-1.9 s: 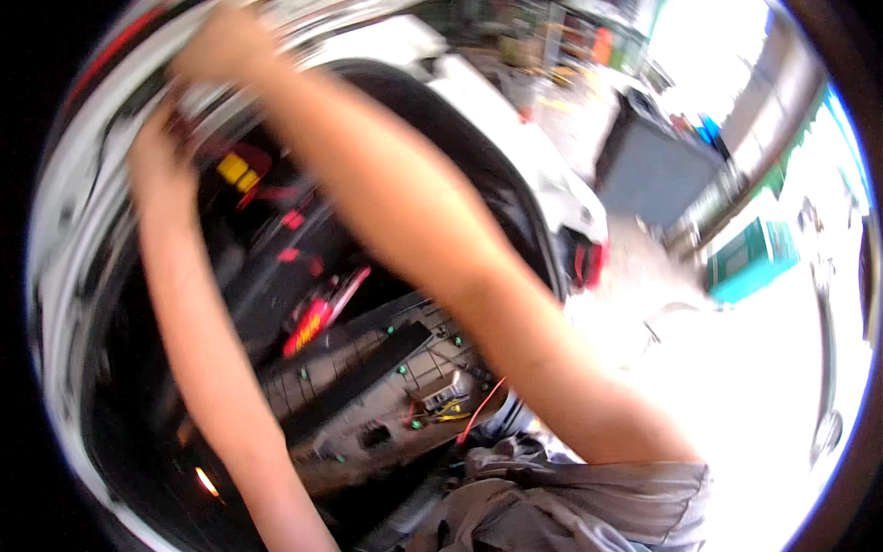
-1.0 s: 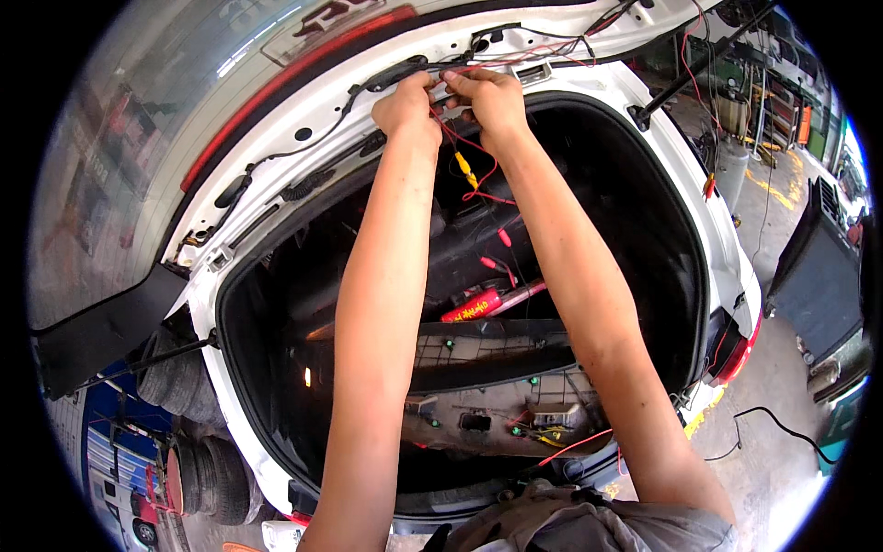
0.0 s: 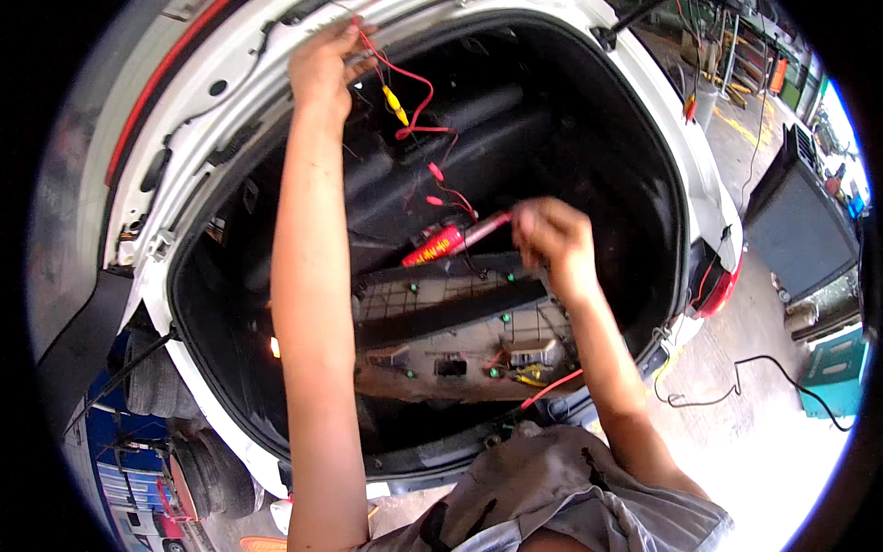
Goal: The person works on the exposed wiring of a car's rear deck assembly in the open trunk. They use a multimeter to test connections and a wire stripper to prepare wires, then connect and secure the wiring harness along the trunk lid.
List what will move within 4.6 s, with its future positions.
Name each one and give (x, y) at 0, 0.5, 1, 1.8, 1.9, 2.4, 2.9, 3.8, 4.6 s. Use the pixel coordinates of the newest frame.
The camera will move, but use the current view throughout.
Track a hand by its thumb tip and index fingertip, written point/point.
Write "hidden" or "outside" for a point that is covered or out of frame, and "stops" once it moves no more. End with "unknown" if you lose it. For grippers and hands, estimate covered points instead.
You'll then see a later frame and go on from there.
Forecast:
teal test probe with black lead: hidden (508, 425) (508, 425) (508, 425) (508, 425) (508, 425) (498, 434) (486, 392) (564, 420)
test probe with red lead: (524, 406) (524, 406) (524, 406) (521, 406) (524, 404) (524, 442) (550, 440) (551, 456) (616, 374)
left hand: (352, 25)/(361, 20) (376, 147)/(377, 139) (378, 244)/(395, 261) (531, 411)/(524, 396) (537, 403)/(534, 400) (572, 449)/(571, 443) (509, 457)/(513, 460) (499, 390)/(507, 391) (573, 427)/(584, 437)
right hand: (524, 216)/(516, 221) (593, 401)/(591, 403) (616, 413)/(617, 412) (562, 442)/(563, 438) (563, 440)/(565, 436) (521, 417)/(521, 414) (558, 427)/(555, 425) (562, 445)/(558, 435) (616, 374)/(617, 377)

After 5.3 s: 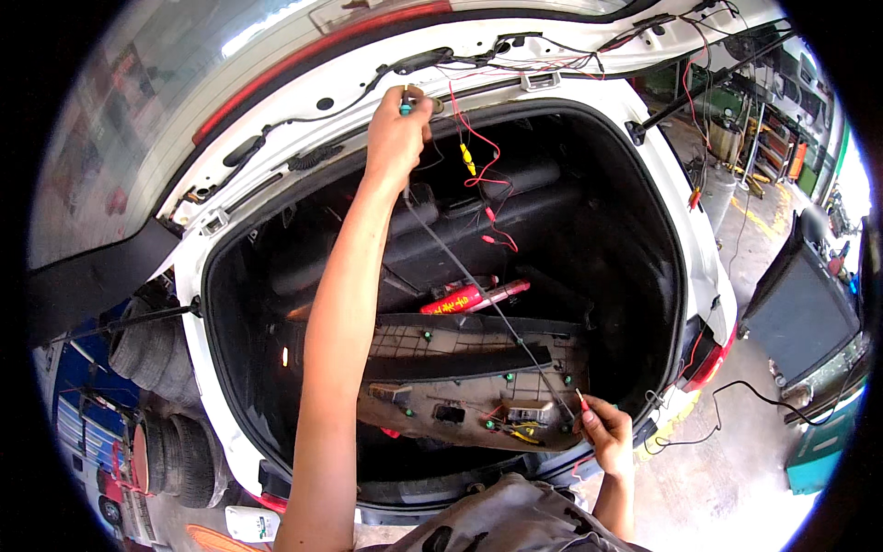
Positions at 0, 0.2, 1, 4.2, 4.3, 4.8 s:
teal test probe with black lead: (406, 106) (421, 116) (424, 116) hidden hidden (414, 113)
test probe with red lead: (585, 407) (574, 409) (584, 413) (531, 476) (531, 477) (523, 474)
left hand: (425, 101)/(434, 111) (433, 91)/(441, 99) (441, 89)/(443, 84) unknown
right hand: (586, 413)/(578, 401) (575, 417)/(568, 407) (585, 422)/(584, 415) (514, 475)/(513, 473) stops

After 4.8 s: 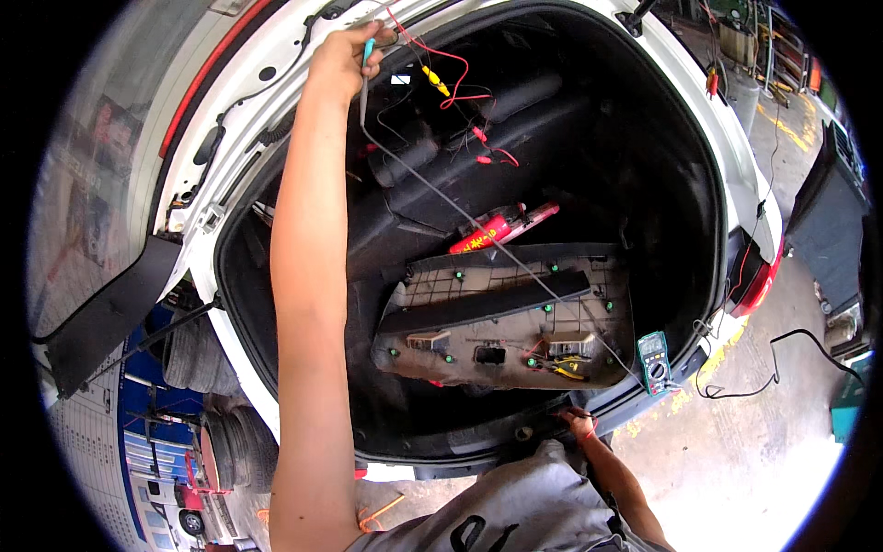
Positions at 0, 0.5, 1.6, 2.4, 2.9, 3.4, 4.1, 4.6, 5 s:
teal test probe with black lead: (368, 52) (378, 49) (381, 43) hidden hidden (352, 72) (365, 50) (365, 47) (370, 42)

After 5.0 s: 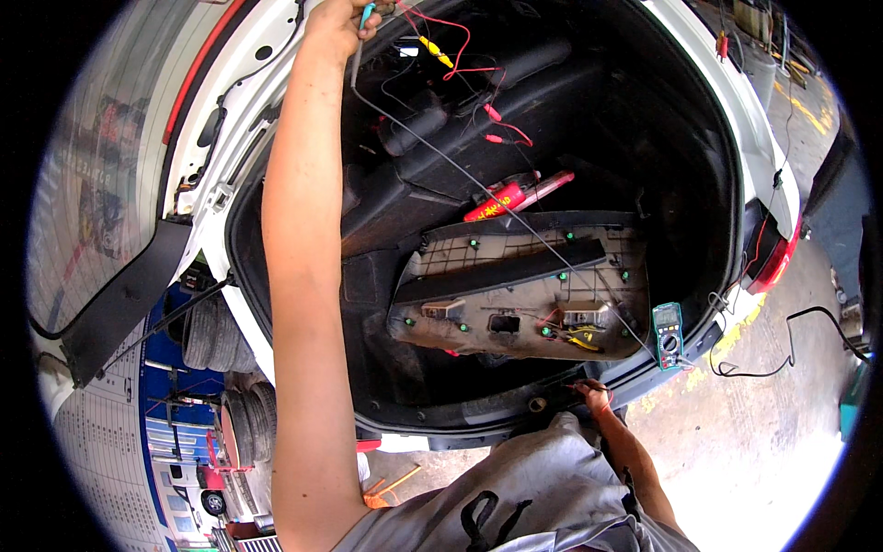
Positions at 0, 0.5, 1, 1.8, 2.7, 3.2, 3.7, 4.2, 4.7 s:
teal test probe with black lead: (366, 17) (361, 17) (351, 13) (352, 14) (350, 13) (350, 14) (352, 15) (311, 186) (489, 410)
test probe with red lead: (585, 386) (589, 391) (584, 388) (581, 389) (584, 391) (585, 390) (584, 390) (597, 382) (572, 367)
left hand: outside outside outside outside outside outside outside (281, 169)/(296, 145) (494, 384)/(506, 386)
right hand: (578, 385)/(576, 382) (577, 388)/(577, 388) (574, 386)/(572, 384) (573, 388)/(571, 387) (574, 388)/(572, 386) (574, 387)/(571, 386) (576, 385)/(574, 384) (596, 370)/(586, 376) (565, 372)/(563, 353)

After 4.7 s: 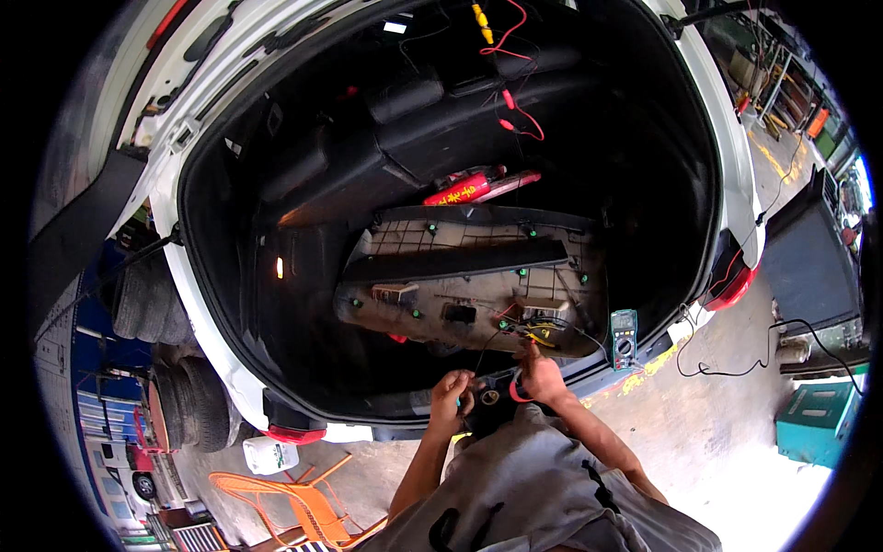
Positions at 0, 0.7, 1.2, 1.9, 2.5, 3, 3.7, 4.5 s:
teal test probe with black lead: (459, 402) (459, 370) (465, 380) stops
test probe with red lead: (526, 362) (487, 362) (459, 362) stops
red and black wiring harness with yellow connector: (483, 23) (483, 23) (491, 25) (446, 62) (432, 85) (364, 80) (389, 170) hidden
small black camera module on a cable: hidden hidden (519, 211) (514, 342) (504, 373) (492, 376) (527, 291) hidden
left hand: (463, 374)/(473, 376) (464, 374)/(461, 374) (442, 398)/(438, 394) (507, 357)/(498, 335) (500, 385)/(495, 368) (403, 392)/(430, 332) (425, 377)/(413, 366) (463, 397)/(456, 400)
right hand: (528, 366)/(526, 347) (554, 305)/(561, 300) (511, 217)/(521, 202) (528, 313)/(510, 330) (518, 362)/(514, 365) (496, 377)/(503, 372) (527, 297)/(530, 284) (569, 387)/(568, 390)

